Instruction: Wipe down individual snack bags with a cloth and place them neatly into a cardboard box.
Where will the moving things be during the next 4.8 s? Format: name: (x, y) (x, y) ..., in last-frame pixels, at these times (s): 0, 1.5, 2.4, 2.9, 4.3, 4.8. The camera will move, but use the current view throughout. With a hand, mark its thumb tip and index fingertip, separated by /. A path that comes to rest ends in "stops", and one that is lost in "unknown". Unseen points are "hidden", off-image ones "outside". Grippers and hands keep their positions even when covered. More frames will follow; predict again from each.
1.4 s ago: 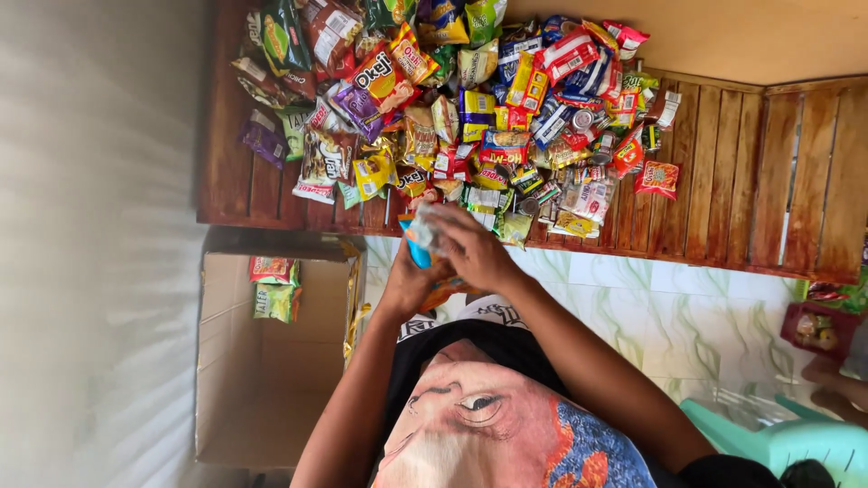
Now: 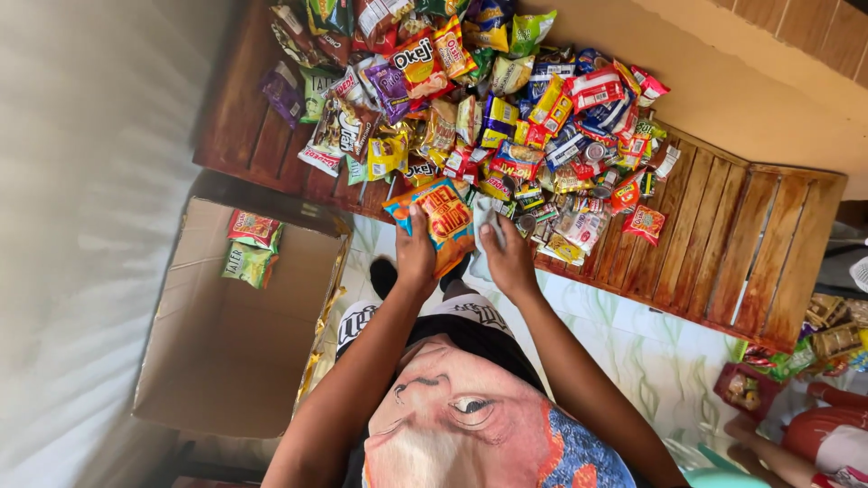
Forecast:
orange and blue Cheez Chips bag: (437, 225) (441, 212) (458, 219) (453, 228) (476, 215) (450, 254)
light gray cloth: (486, 222) (468, 227) (473, 167) (458, 178) (496, 198) (450, 213)
left hand: (413, 205)/(430, 202) (427, 213)/(427, 203) (449, 188)/(458, 180) (441, 193)/(449, 182) (496, 245)/(471, 185) (454, 255)/(463, 215)
right hand: (483, 228)/(484, 218) (460, 241)/(461, 212) (475, 163)/(472, 165) (466, 168)/(461, 152) (489, 175)/(486, 185) (460, 211)/(457, 169)

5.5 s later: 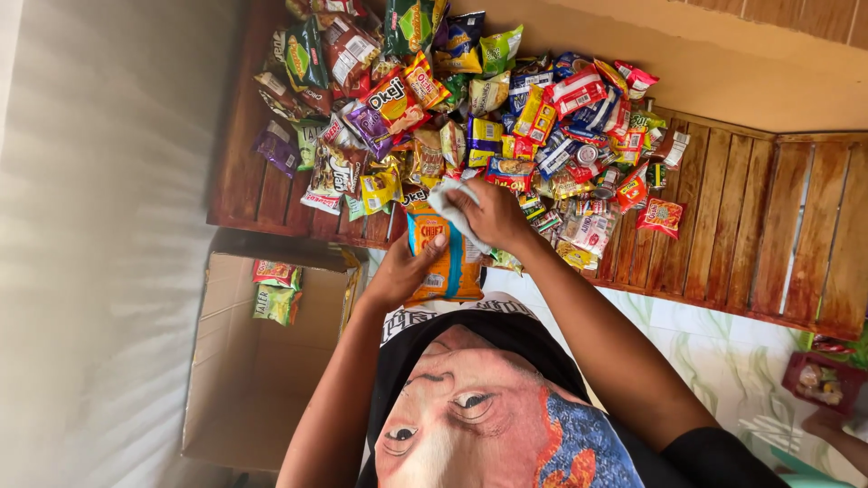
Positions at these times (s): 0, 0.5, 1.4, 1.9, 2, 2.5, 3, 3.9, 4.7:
orange and blue Cheez Chips bag: (443, 255) (402, 234) (398, 226) (406, 228) (410, 232) (433, 254) (434, 259) (409, 247) (456, 249)
light gray cloth: (454, 206) (417, 244) (446, 239) (423, 237) (411, 230) (474, 205) (449, 208) (414, 235) (462, 205)
left hand: (444, 240)/(443, 231) (398, 221)/(420, 224) (366, 220)/(380, 209) (419, 223)/(414, 216) (450, 247)/(429, 219) (430, 242)/(428, 228) (427, 239)/(433, 235) (399, 235)/(411, 232) (438, 225)/(448, 235)
right hand: (448, 195)/(450, 196) (416, 250)/(417, 209) (437, 238)/(441, 232) (426, 240)/(430, 199) (412, 238)/(418, 193) (471, 191)/(467, 167) (443, 207)/(448, 200) (416, 248)/(416, 211) (469, 189)/(463, 203)

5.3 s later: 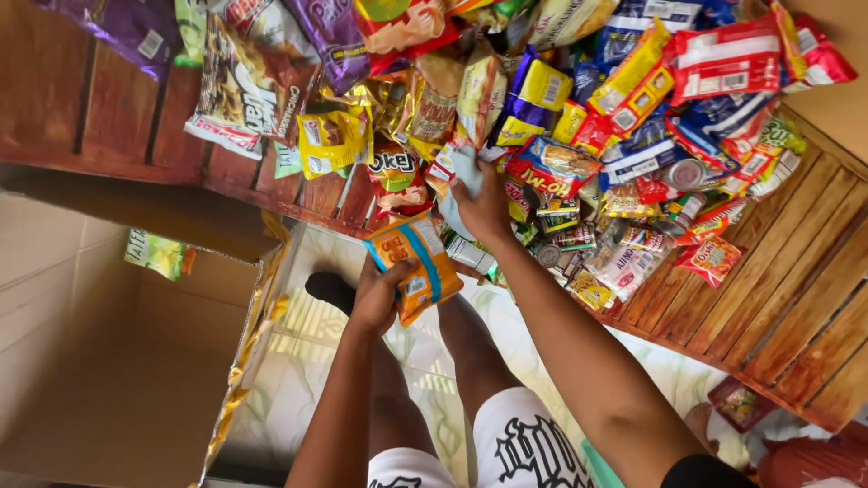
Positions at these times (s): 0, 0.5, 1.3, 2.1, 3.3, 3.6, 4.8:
orange and blue Cheez Chips bag: (415, 266) (439, 232) (442, 235) (316, 236) (119, 310) (134, 273) (137, 286)
light gray cloth: (460, 184) (423, 184) stops
left hand: (409, 263)/(398, 242) (440, 246)/(429, 209) (379, 231)/(392, 235) (271, 278)/(283, 275) (72, 335)/(90, 326) (112, 292)/(118, 294) (232, 283)/(242, 271)
right hand: (456, 184)/(474, 162) (447, 184)/(459, 193) (462, 202)/(463, 206) (312, 198)/(319, 193) (118, 309)/(143, 305) (140, 279)/(154, 272) (257, 275)/(262, 278)

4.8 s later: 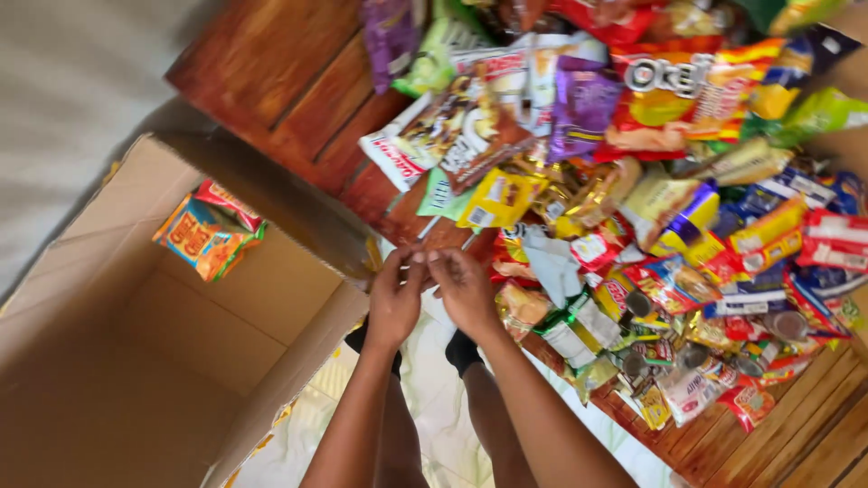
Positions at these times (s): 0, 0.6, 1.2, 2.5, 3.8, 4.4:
yellow Loaded snack bag: (499, 199) (523, 198) (505, 222) (678, 434) outside outside
left hand: (415, 254)/(419, 247) (498, 209)/(477, 196) (487, 239)/(470, 239) (611, 385)/(587, 401) (792, 477)/(726, 462) outside/(730, 480)
right hand: (433, 255)/(426, 260) (538, 208)/(539, 198) (527, 227)/(523, 213) (691, 401)/(674, 413) outside outside

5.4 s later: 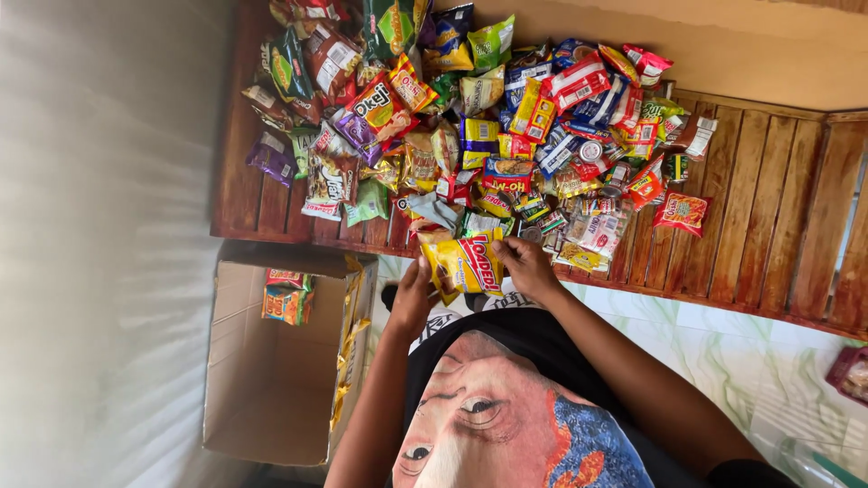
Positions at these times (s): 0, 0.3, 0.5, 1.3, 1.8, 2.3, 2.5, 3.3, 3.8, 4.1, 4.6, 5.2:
yellow Loaded snack bag: (462, 264) (457, 249) (453, 245) (465, 254) (470, 264) (466, 261) (455, 267) (443, 262) (458, 269) (442, 266) (433, 266) (444, 273)
left hand: (418, 255)/(429, 248) (437, 275)/(434, 257) (427, 273)/(438, 267) (432, 265)/(432, 263) (447, 280)/(446, 277) (448, 279)/(453, 273) (454, 286)/(459, 278) (427, 282)/(443, 278) (419, 285)/(452, 279) (405, 286)/(435, 279) (441, 295)/(440, 285) (435, 304)/(448, 302)
right hand: (493, 244)/(491, 255) (502, 238)/(491, 247) (493, 264)/(492, 266) (513, 250)/(507, 251) (477, 226)/(477, 229) (458, 218)/(467, 223) (446, 225)/(452, 224) (448, 227)/(458, 224) (449, 218)/(452, 221) (451, 226)/(454, 229) (457, 236)/(462, 238) (445, 232)/(454, 232)

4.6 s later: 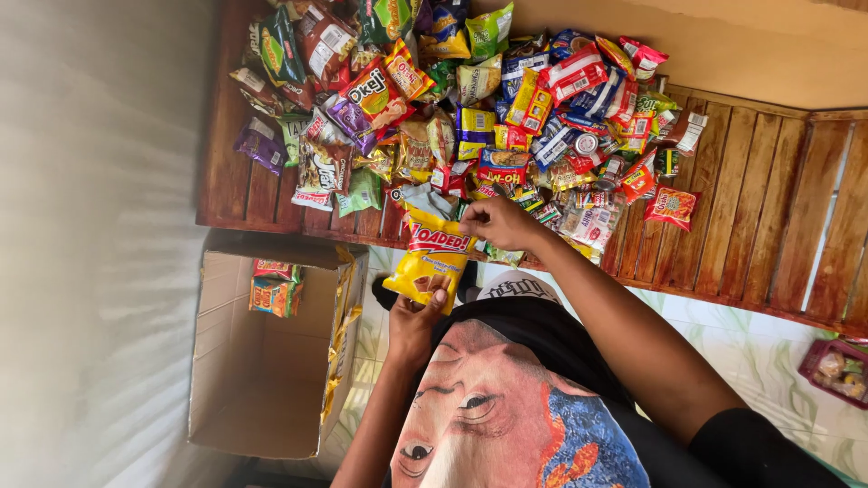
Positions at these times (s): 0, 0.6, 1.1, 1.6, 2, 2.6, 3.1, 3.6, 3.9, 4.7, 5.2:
light gray cloth: (429, 201) (429, 201) (429, 201) (429, 201) (418, 199) (385, 204) (422, 193) (423, 194) (411, 199) (447, 203) (391, 203)
yellow Loaded snack bag: (431, 259) (442, 267) (422, 282) (406, 251) (388, 232) (393, 226) (398, 221) (402, 213) (392, 219) (407, 228) (404, 214)
left hand: (440, 289)/(438, 279) (433, 298)/(446, 296) (389, 280)/(419, 271) (375, 251)/(394, 249) (377, 227)/(388, 229) (394, 240)/(406, 237) (371, 219)/(394, 214) (376, 213)/(399, 204) (387, 207)/(392, 202) (378, 221)/(400, 219) (375, 226)/(408, 216)
right hand: (456, 229)/(460, 231) (443, 225)/(452, 225) (428, 238)/(427, 250) (424, 221)/(433, 224) (429, 216)/(435, 206) (384, 224)/(383, 208) (421, 199)/(424, 196) (421, 191)/(428, 197) (414, 206)/(415, 198) (436, 200)/(442, 204) (392, 224)/(382, 200)

